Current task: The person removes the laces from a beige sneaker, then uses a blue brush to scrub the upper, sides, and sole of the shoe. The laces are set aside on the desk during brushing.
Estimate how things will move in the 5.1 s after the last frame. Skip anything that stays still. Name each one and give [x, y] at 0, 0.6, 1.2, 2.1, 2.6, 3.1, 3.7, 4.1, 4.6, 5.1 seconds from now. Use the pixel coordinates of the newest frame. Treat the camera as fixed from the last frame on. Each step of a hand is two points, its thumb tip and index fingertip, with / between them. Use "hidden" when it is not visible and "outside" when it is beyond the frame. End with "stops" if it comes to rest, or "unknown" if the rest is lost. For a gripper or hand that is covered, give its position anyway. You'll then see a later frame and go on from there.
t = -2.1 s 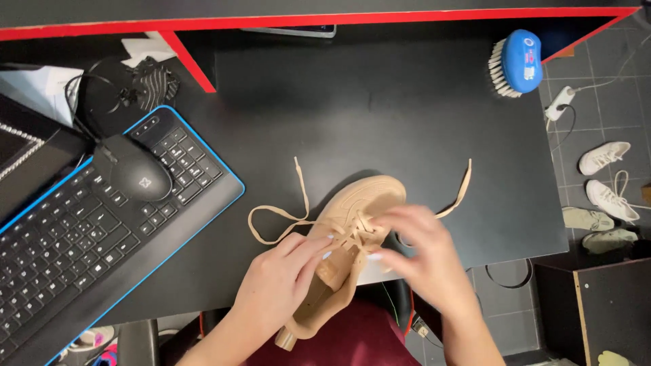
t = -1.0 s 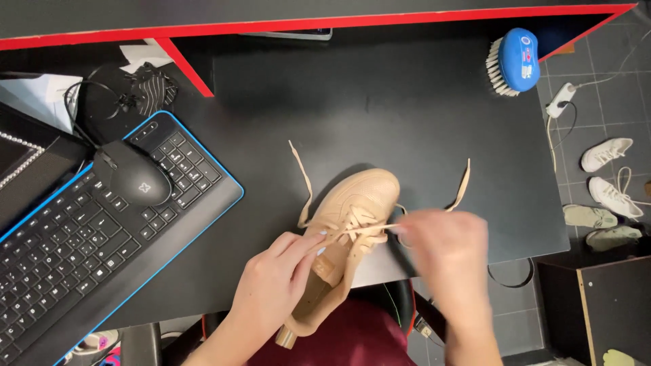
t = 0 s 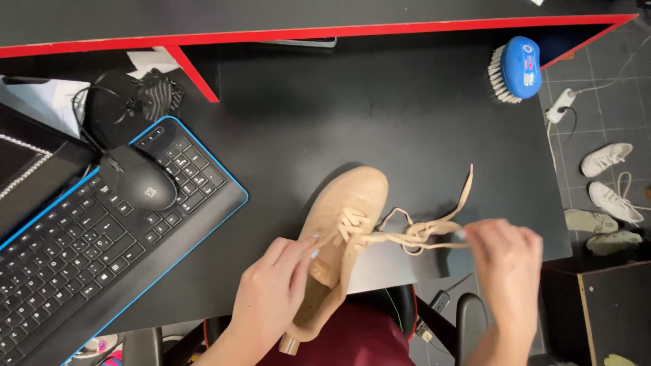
beige sneaker: [334, 247] [322, 240] [347, 249] [347, 252] [349, 256] [349, 255] [348, 252] [348, 253] [350, 242] [347, 239]
beige shoelace: [407, 232] [398, 213] [366, 213] [369, 215] [346, 228] [356, 218] [355, 219] [349, 227] [348, 213] [354, 211]
left hand: [306, 255]/[315, 239] [322, 255]/[320, 216] [311, 253]/[315, 256] [348, 236]/[343, 234] [221, 273]/[225, 269] [316, 237]/[330, 240] [337, 260]/[338, 237] [299, 256]/[311, 246] [265, 252]/[266, 215] [321, 248]/[332, 228]
right hand: [467, 233]/[466, 236] [339, 268]/[341, 233] [380, 246]/[366, 233] [379, 248]/[365, 236] [380, 247]/[366, 238] [377, 246]/[363, 236] [376, 250]/[364, 241] [380, 246]/[367, 237] [379, 252]/[377, 246] [377, 259]/[379, 248]

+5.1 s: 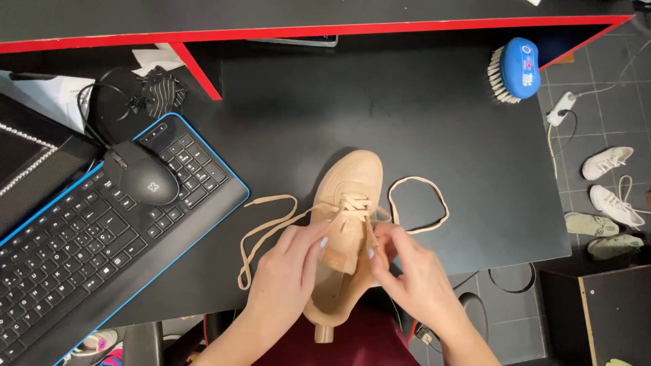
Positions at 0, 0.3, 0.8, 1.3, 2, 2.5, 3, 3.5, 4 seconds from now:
beige sneaker: [344, 236] [337, 242] [324, 262] [316, 263] [312, 258] [308, 258] [309, 259] [305, 246] [315, 251]
beige shoelace: [351, 208] [345, 215] [357, 241] [365, 252] [335, 229] [389, 233] [387, 238] [395, 224] [383, 218]
left hand: [318, 245]/[330, 225] [314, 251]/[330, 236] [289, 259]/[314, 245] [275, 266]/[305, 250] [276, 268]/[306, 248] [268, 272]/[299, 254] [285, 283]/[297, 253] [281, 263]/[306, 225] [319, 240]/[307, 241]
right hand: [374, 256]/[376, 245] [356, 233]/[353, 226] [396, 271]/[378, 271] [426, 278]/[411, 290] [339, 245]/[339, 239] [430, 233]/[434, 213] [395, 252]/[393, 252] [442, 213]/[439, 215] [354, 280]/[333, 256]

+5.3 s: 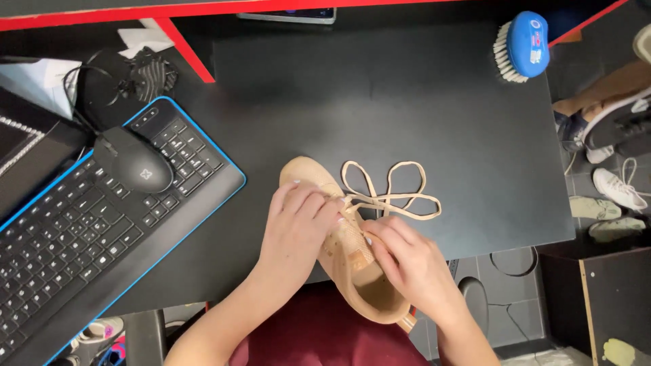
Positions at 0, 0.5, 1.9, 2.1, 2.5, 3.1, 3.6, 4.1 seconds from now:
beige sneaker: [344, 242] [350, 235] [350, 240] [353, 236] [357, 228] [355, 241] [351, 249] [354, 252]
beige shoelace: [381, 198] [339, 208] [352, 197] [350, 201] [348, 195] [364, 193] [355, 202] [318, 237]
left hand: [335, 207]/[341, 204] [225, 242]/[230, 220] [310, 212]/[323, 222] [268, 237]/[286, 240] [242, 246]/[238, 239] [324, 214]/[340, 213] [335, 240]/[319, 219] [269, 274]/[277, 284]
right hand: [375, 240]/[363, 230] [388, 233]/[374, 224] [381, 231]/[377, 224] [386, 227]/[381, 225] [388, 230]/[389, 227] [386, 234]/[379, 234] [372, 241]/[368, 234] [388, 236]/[371, 226]

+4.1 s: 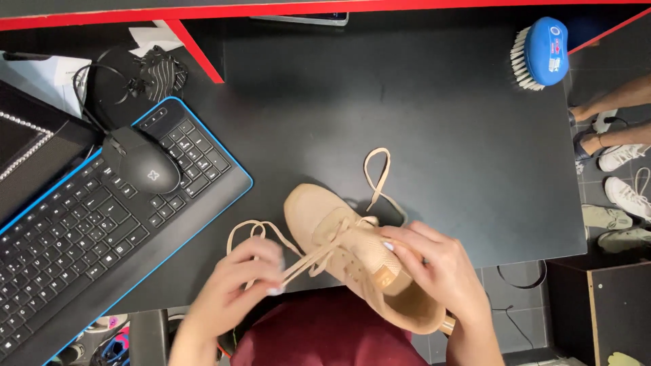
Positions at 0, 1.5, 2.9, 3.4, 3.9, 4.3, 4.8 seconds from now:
beige sneaker: [361, 259] [371, 251] [378, 259] [368, 247] [353, 247] [341, 249] [342, 242]
beige shoelace: [325, 244] [276, 237] [279, 242] [297, 216] [284, 223] [286, 217] [280, 216]
left hand: [275, 280]/[283, 290] [344, 220]/[355, 220] [294, 291]/[295, 295] [307, 239]/[296, 221] [327, 260]/[337, 233] [306, 247]/[322, 227] [342, 297]/[331, 256]
right hand: [397, 244]/[380, 233] [398, 238]/[388, 228] [404, 235]/[391, 232] [400, 241]/[391, 218] [388, 233]/[377, 218] [387, 253]/[377, 245] [384, 241]/[379, 244]

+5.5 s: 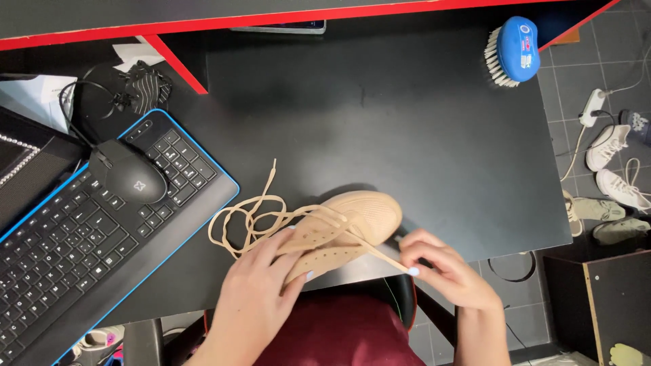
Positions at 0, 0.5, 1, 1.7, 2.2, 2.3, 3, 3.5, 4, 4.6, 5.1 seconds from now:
beige sneaker: [317, 244] [285, 238] [291, 235] [284, 235] [287, 233] [288, 232] [291, 244] [284, 248] [290, 248] [284, 259] [283, 243]
beige shoelace: [280, 219] [294, 217] [269, 210] [374, 220] [405, 211] [405, 214] [400, 233] [412, 233] [414, 229] [382, 230] [407, 210]
left hand: [304, 274]/[304, 245] [271, 281]/[261, 252] [299, 287]/[280, 247] [272, 267]/[260, 269] [291, 272]/[274, 273] [294, 271]/[273, 269] [280, 264]/[264, 276] [276, 276]/[261, 284] [282, 275]/[290, 246] [255, 260]/[278, 232] [257, 254]/[274, 219]
right hand: [411, 267]/[408, 273] [425, 237]/[413, 227] [329, 241]/[343, 221] [498, 216]/[484, 230] [321, 232]/[332, 225] [326, 235]/[325, 235] [423, 239]/[416, 251] [471, 225]/[459, 228] [334, 228]/[328, 211] [389, 227]/[381, 227] [377, 220]/[378, 218]

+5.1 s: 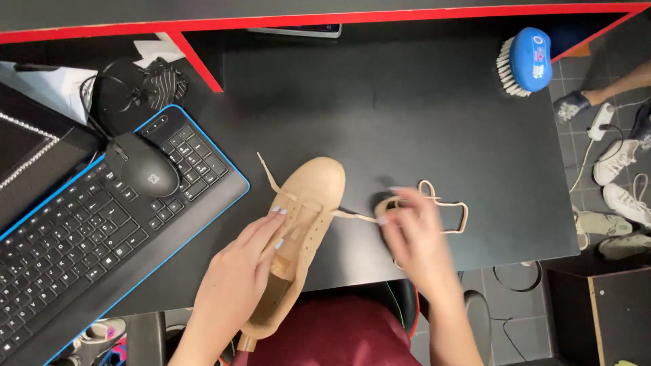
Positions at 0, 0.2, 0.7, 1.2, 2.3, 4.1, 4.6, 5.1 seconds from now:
beige sneaker: [293, 239] [298, 240] [302, 236] [299, 232] [281, 248] hidden hidden [312, 240]
beige shoelace: [417, 211] [420, 223] [417, 231] [406, 230] [415, 236] [388, 128] [396, 129] [396, 129]
blue scrub brush: [526, 61] [526, 61] [526, 61] [526, 61] [526, 61] [526, 61] [527, 56] [487, 112]
left hand: [267, 249]/[285, 215] [287, 257]/[286, 215] [311, 269]/[294, 267] [296, 254]/[289, 260] [300, 254]/[293, 257] unknown
right hand: [386, 221]/[387, 219] [351, 225]/[353, 221] [344, 225]/[345, 236] [417, 235]/[412, 244] [429, 296]/[420, 295] [431, 119]/[429, 107] [489, 78]/[523, 61] [471, 119]/[500, 89]

